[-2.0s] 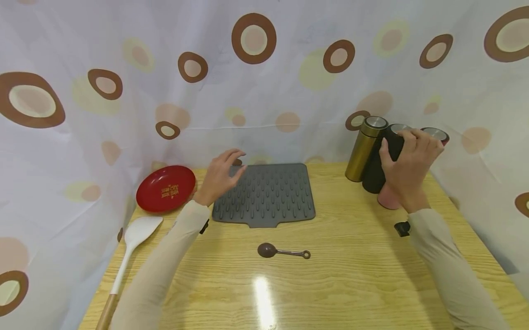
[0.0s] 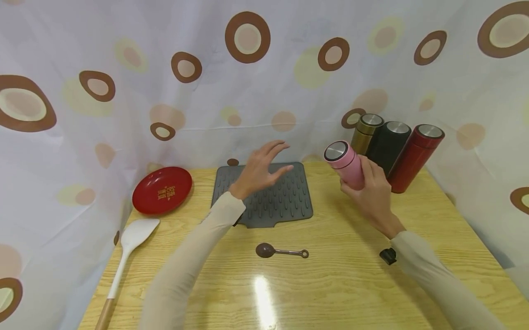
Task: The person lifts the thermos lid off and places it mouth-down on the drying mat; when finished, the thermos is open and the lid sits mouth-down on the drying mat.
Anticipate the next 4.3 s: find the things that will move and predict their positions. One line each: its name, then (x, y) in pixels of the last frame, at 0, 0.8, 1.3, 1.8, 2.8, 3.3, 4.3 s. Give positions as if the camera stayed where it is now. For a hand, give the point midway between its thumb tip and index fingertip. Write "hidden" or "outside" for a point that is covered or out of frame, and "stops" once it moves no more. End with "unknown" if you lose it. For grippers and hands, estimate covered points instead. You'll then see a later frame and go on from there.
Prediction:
pink thermos body: (353, 173) (332, 175) (328, 177) (328, 176) (327, 177) (328, 177) (327, 181)
pink thermos lid: (338, 154) (304, 170) (299, 172) (295, 172) (290, 174) (292, 178) (291, 180)
left hand: (296, 157) (311, 171) (308, 173) (305, 175) (298, 173) (297, 179) (300, 183)
right hand: (352, 169) (325, 175) (319, 177) (317, 176) (314, 178) (314, 179) (314, 182)

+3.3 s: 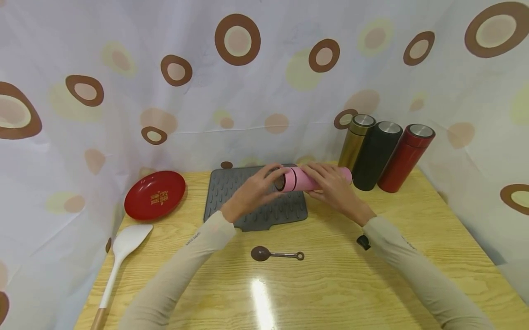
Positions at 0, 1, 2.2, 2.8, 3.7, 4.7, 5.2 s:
pink thermos body: (319, 179) (318, 183) (323, 170) (336, 168) (341, 165) stops
pink thermos lid: (286, 180) (285, 182) (254, 167) (229, 171) (223, 177) stops
left hand: (291, 181) (293, 185) (268, 167) (242, 169) (233, 175) stops
right hand: (308, 180) (308, 184) (322, 169) (341, 157) (347, 156) (352, 155) (389, 143)

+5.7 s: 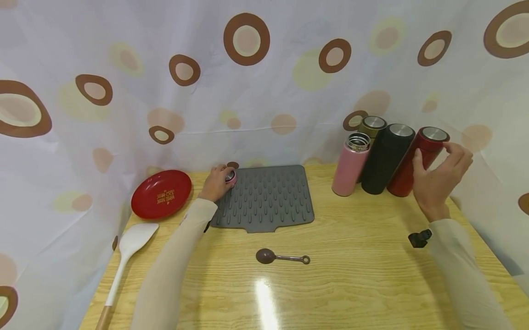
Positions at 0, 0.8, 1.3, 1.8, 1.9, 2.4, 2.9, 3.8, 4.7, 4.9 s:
red thermos body: (411, 167) (412, 166) (431, 154) (395, 161) (380, 168) (331, 184) (325, 190) (316, 196) stops
red thermos lid: (433, 138) (433, 138) (456, 119) (409, 119) (383, 128) (304, 171) (288, 187) (280, 196) stops
left hand: (241, 176) (242, 174) (242, 173) (243, 172) (244, 170) (264, 172) (288, 189) (286, 193) (287, 189) (289, 197)
right hand: (429, 146) (414, 159) (429, 146) (396, 151) (383, 158) (334, 186) (321, 192) (314, 199) stops

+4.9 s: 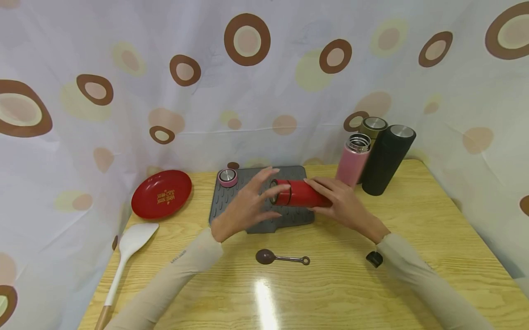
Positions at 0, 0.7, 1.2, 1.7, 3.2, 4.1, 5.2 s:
red thermos body: (314, 194) (313, 196) (314, 196) (312, 195) (316, 192) (333, 179) (390, 175)
red thermos lid: (281, 192) (280, 194) (282, 195) (279, 193) (281, 191) (259, 181) (253, 177)
left hand: (289, 198) (288, 191) (287, 200) (288, 193) (286, 196) (270, 180) (262, 176)
right hand: (312, 196) (312, 198) (310, 197) (311, 198) (313, 194) (336, 181) (391, 171)

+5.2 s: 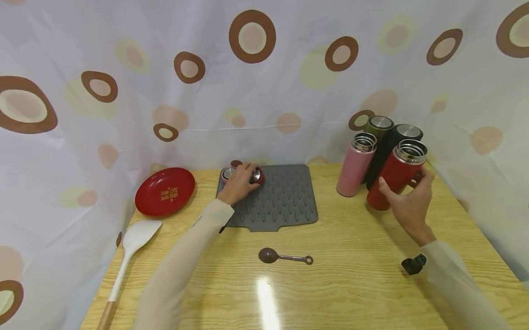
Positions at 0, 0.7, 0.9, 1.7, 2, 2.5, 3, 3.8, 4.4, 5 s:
red thermos body: (396, 175) (379, 175) (378, 176) (380, 176) (387, 173) stops
black thermos body: (382, 158) (382, 158) (382, 158) (382, 158) (382, 158) (382, 158) (409, 158) (424, 159) hidden (354, 186)
black thermos lid: (407, 133) (407, 133) (407, 133) (407, 133) (407, 133) (407, 133) (408, 133) (431, 120) (426, 95) (318, 154)
left hand: (265, 175) (266, 173) (267, 175) (267, 175) (267, 174) (268, 175) (268, 175) (267, 175) (269, 175) (281, 159)
right hand: (396, 171) (381, 174) (379, 174) (385, 171) (418, 157) (409, 155) (396, 163) (419, 154) (416, 146) (350, 184)

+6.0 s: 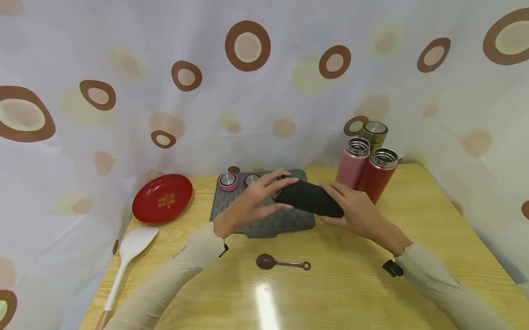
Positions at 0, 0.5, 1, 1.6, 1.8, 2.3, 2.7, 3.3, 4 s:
black thermos body: (318, 200) (314, 197) (317, 196) (319, 195) (319, 196) (318, 196) (319, 196) (318, 196) (354, 181)
black thermos lid: (285, 190) (278, 192) (287, 193) (287, 189) (289, 191) (284, 190) (289, 191) (282, 188) (268, 180)
left hand: (299, 194) (294, 187) (291, 198) (296, 197) (292, 197) (295, 189) (292, 197) (291, 185) (281, 179)
right hand: (322, 199) (325, 198) (326, 196) (326, 196) (323, 196) (322, 197) (325, 197) (326, 197) (356, 182)

